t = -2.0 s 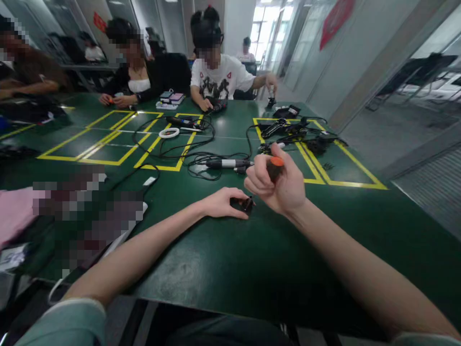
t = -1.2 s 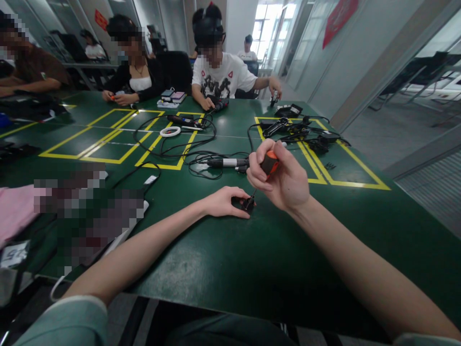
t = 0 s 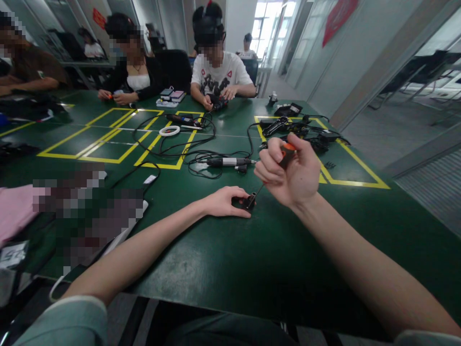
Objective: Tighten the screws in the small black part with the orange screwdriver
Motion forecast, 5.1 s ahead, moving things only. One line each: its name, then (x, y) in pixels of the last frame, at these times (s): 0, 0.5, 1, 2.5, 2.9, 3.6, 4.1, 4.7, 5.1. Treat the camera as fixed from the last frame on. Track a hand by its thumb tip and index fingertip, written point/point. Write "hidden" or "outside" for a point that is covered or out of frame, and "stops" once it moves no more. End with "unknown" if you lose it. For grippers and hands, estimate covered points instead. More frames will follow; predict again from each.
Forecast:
orange and black screwdriver: (283, 159) (261, 178) (251, 189) (267, 163) (266, 158) (261, 161) (262, 157) (273, 162) (272, 162)
small black part: (244, 203) (242, 200) (234, 197) (241, 194) (239, 195) stops
left hand: (252, 219)/(252, 209) (250, 195)/(240, 204) (238, 188)/(233, 200) (249, 206)/(243, 194) (249, 212)/(245, 193) (242, 204)/(241, 196) (238, 198)/(241, 194) (242, 208)/(244, 196) (245, 209)/(246, 196)
right hand: (293, 123)/(284, 161) (249, 189)/(257, 185) (242, 201)/(248, 199) (256, 156)/(249, 157) (270, 145)/(261, 142) (261, 151)/(255, 149) (265, 149)/(253, 152) (285, 137)/(265, 162) (291, 129)/(264, 162)

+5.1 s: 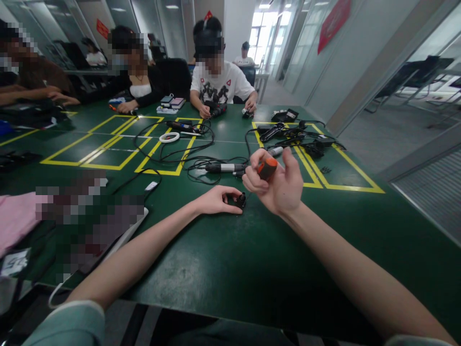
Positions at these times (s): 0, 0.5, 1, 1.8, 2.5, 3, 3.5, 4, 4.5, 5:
orange and black screwdriver: (266, 170) (264, 167) (259, 170) (261, 169) (259, 170) (257, 171) (259, 174) (257, 173) (257, 171) (253, 170)
right hand: (282, 140)/(259, 170) (278, 142)/(260, 166) (269, 151)/(255, 174) (277, 149)/(256, 177) (277, 152)/(251, 176) (268, 155)/(251, 179) (273, 151)/(251, 177) (271, 154)/(250, 179) (272, 152)/(249, 181) (262, 156)/(248, 176)

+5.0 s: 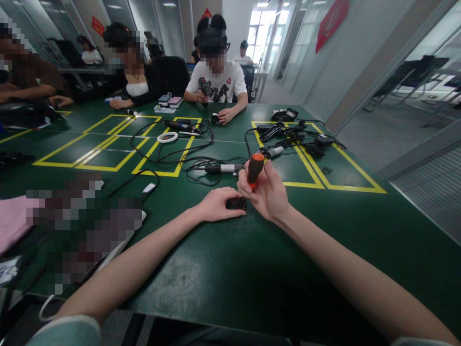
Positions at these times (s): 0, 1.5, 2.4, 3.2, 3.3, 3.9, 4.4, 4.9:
small black part: (236, 203) (235, 202) (242, 204) (247, 206) stops
left hand: (246, 214)/(245, 202) (239, 212)/(243, 205) (263, 177)/(252, 161) (268, 156)/(263, 163) (268, 159)/(258, 161) (265, 159)/(254, 160) (260, 156)/(256, 166) (256, 147)/(262, 166)
right hand: (264, 158)/(249, 178) (257, 166)/(242, 182) (259, 176)/(235, 181) (237, 212)/(234, 205) stops

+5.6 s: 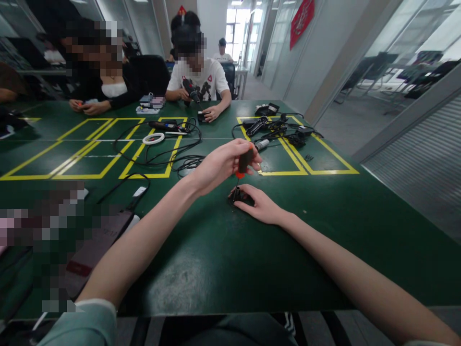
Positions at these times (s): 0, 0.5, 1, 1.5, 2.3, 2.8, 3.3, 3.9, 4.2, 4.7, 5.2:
left hand: (255, 144)/(254, 153) (252, 139)/(256, 155) (250, 136)/(256, 157) (252, 139)/(254, 149) (251, 136)/(256, 154) (246, 136)/(255, 150) (246, 136)/(255, 148) (251, 138)/(260, 152) (256, 148)/(251, 147) (255, 145)/(253, 145) (257, 144)/(247, 148)

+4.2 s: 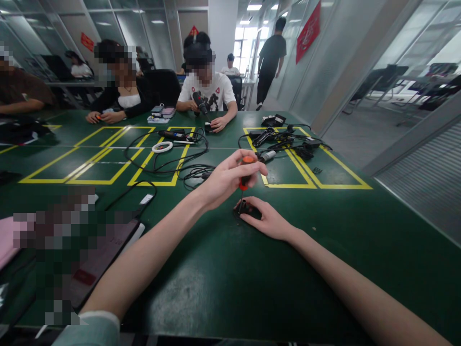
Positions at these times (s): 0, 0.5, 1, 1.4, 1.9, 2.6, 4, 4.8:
left hand: (263, 163)/(258, 161) (262, 160)/(260, 160) (264, 159)/(253, 162) (269, 168)/(256, 170) (265, 164)/(257, 172) (271, 165)/(255, 167) (265, 163)/(259, 169) (268, 165)/(253, 166)

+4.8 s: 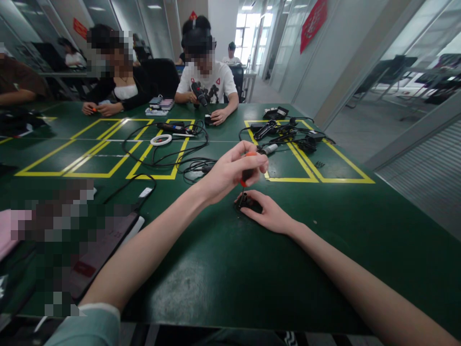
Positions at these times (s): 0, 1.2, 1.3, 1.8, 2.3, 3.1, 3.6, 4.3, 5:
left hand: (271, 156)/(255, 157) (269, 157)/(254, 158) (263, 148)/(260, 156) (268, 158)/(250, 158) (269, 154)/(259, 161) (275, 150)/(262, 156) (269, 153)/(255, 157) (263, 151)/(259, 157) (261, 147)/(269, 162)

